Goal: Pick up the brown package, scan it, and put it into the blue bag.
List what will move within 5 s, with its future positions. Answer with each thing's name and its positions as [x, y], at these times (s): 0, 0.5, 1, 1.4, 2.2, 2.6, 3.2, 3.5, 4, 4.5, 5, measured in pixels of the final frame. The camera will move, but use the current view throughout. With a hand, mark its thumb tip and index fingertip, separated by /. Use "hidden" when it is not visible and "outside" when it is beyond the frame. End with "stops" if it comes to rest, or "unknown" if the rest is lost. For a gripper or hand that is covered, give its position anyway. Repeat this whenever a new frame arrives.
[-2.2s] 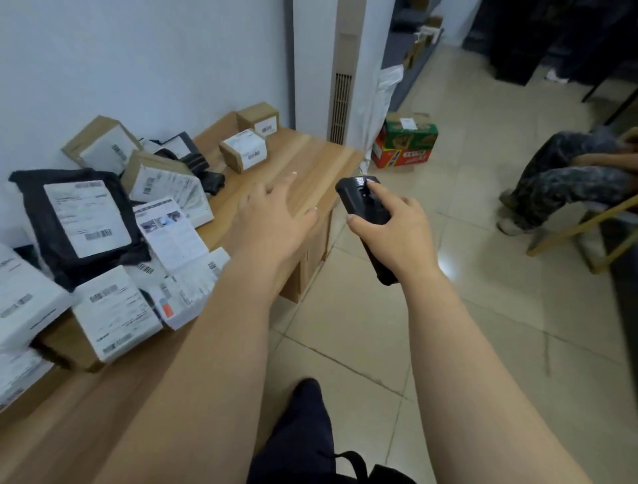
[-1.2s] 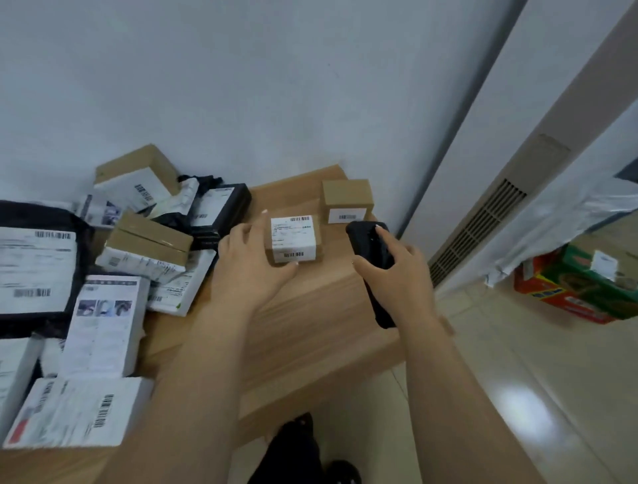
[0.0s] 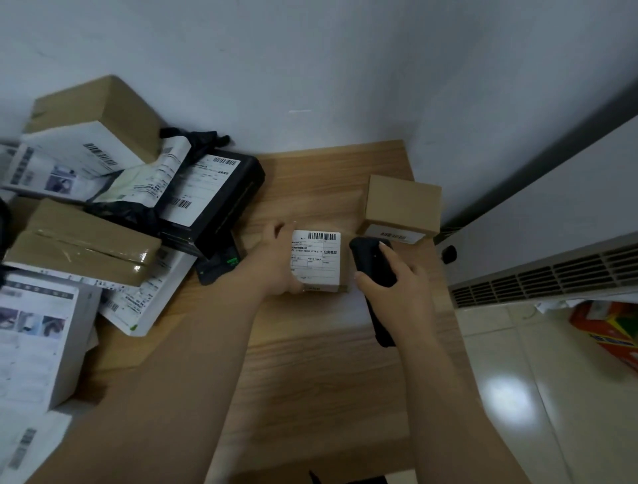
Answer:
black handheld scanner: [377, 284] [347, 308] [344, 400] outside hidden hidden hidden hidden outside outside outside
small brown box with large white shipping label: [317, 259] [276, 243] [219, 295] [7, 457] hidden hidden hidden hidden hidden outside outside
left hand: [304, 288]/[291, 219] [269, 282]/[233, 208] [201, 338]/[143, 262] [76, 469]/outside unknown
right hand: [361, 270]/[386, 237] [325, 307]/[338, 247] [318, 426]/[308, 320] outside/[151, 440] unknown

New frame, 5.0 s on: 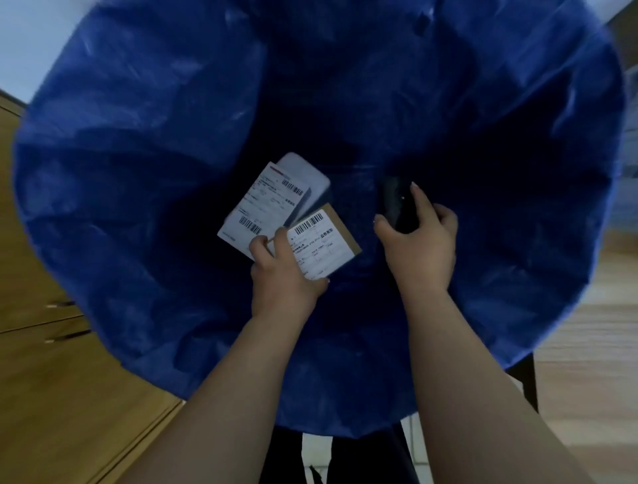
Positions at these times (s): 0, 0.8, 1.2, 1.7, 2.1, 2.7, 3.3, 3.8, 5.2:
black handheld scanner: [403, 218] [374, 221] [377, 222] [482, 233] outside hidden hidden hidden outside
small brown box with large white shipping label: [319, 242] [316, 240] [323, 259] [396, 367] hidden hidden hidden hidden hidden
left hand: [325, 279]/[282, 226] [323, 267]/[287, 222] [321, 264]/[280, 220] [339, 272]/[267, 190] outside/[627, 372] unknown
right hand: [379, 211]/[416, 180] [357, 219]/[385, 192] [355, 216]/[383, 186] [438, 231]/[503, 152] unknown

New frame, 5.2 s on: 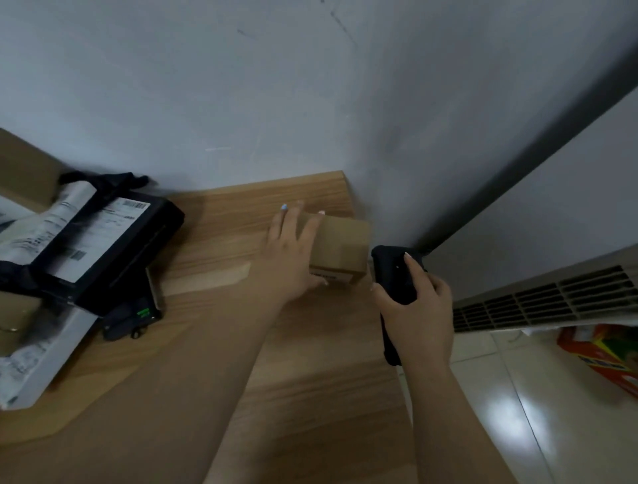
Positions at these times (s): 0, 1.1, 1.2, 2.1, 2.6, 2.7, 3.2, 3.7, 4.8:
black handheld scanner: [398, 291] [299, 361] [298, 366] [259, 402] [243, 447] [231, 465] outside hidden hidden
small brown box with narrow barcode label: [335, 247] [219, 356] [219, 359] [147, 367] [137, 368] [118, 372] outside hidden hidden
left hand: [328, 280]/[318, 208] [235, 401]/[188, 357] [238, 414]/[194, 362] [179, 424]/[107, 371] [138, 409]/[96, 360] [118, 419]/[77, 364] outside unknown
right hand: [379, 281]/[410, 251] [277, 365]/[290, 309] [276, 372]/[289, 314] [232, 408]/[259, 344] [218, 458]/[238, 387] outside/[223, 405] outside unknown

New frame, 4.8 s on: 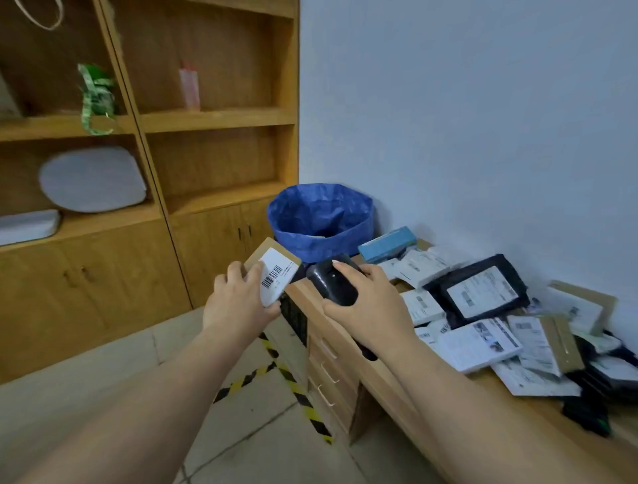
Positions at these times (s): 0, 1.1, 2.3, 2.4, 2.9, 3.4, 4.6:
black handheld scanner: [339, 291] [236, 173] [332, 209] [332, 217] [328, 256] [324, 268] [322, 223]
small brown box with narrow barcode label: [272, 270] [198, 162] [314, 195] [316, 205] [319, 240] [314, 261] [299, 231]
left hand: [282, 296]/[259, 256] [207, 179]/[194, 163] [315, 210]/[319, 200] [317, 219]/[321, 209] [312, 250]/[323, 241] [309, 267]/[318, 259] [307, 222]/[313, 212]
right hand: [321, 299]/[336, 257] [228, 174]/[236, 160] [327, 207]/[342, 206] [327, 215]/[343, 214] [325, 252]/[339, 255] [320, 264]/[333, 268] [317, 218]/[331, 220]

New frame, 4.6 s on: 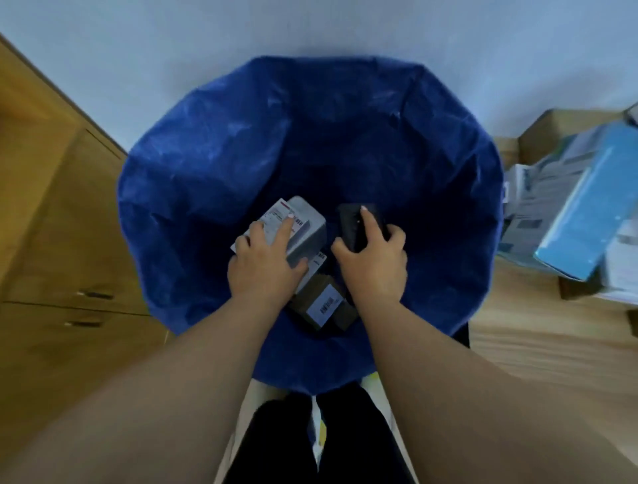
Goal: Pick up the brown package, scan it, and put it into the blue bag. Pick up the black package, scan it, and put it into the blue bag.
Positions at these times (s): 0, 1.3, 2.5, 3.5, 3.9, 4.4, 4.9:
black handheld scanner: [358, 237] hidden hidden outside outside outside outside

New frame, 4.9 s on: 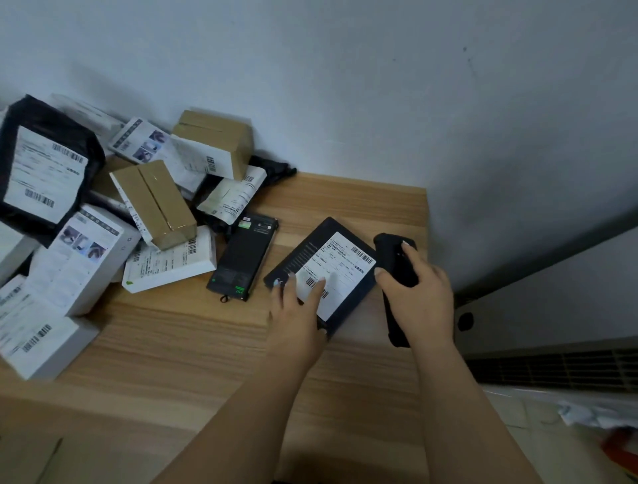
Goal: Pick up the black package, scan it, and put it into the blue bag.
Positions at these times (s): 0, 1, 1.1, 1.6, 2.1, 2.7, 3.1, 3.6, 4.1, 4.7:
black handheld scanner: [398, 281] [373, 307] [370, 307] [309, 291] [298, 300] [15, 295] outside outside outside outside
flat black box with white shipping label: [325, 275] [330, 264] [331, 259] [263, 206] [221, 204] outside outside outside outside outside
left hand: [325, 326]/[318, 272] [311, 300]/[309, 254] [308, 298]/[311, 252] [226, 268]/[236, 210] [195, 275]/[189, 209] outside outside unknown
right hand: [381, 266]/[406, 236] [357, 293]/[384, 266] [354, 293]/[381, 265] [292, 297]/[297, 248] [276, 313]/[269, 258] outside outside outside outside outside

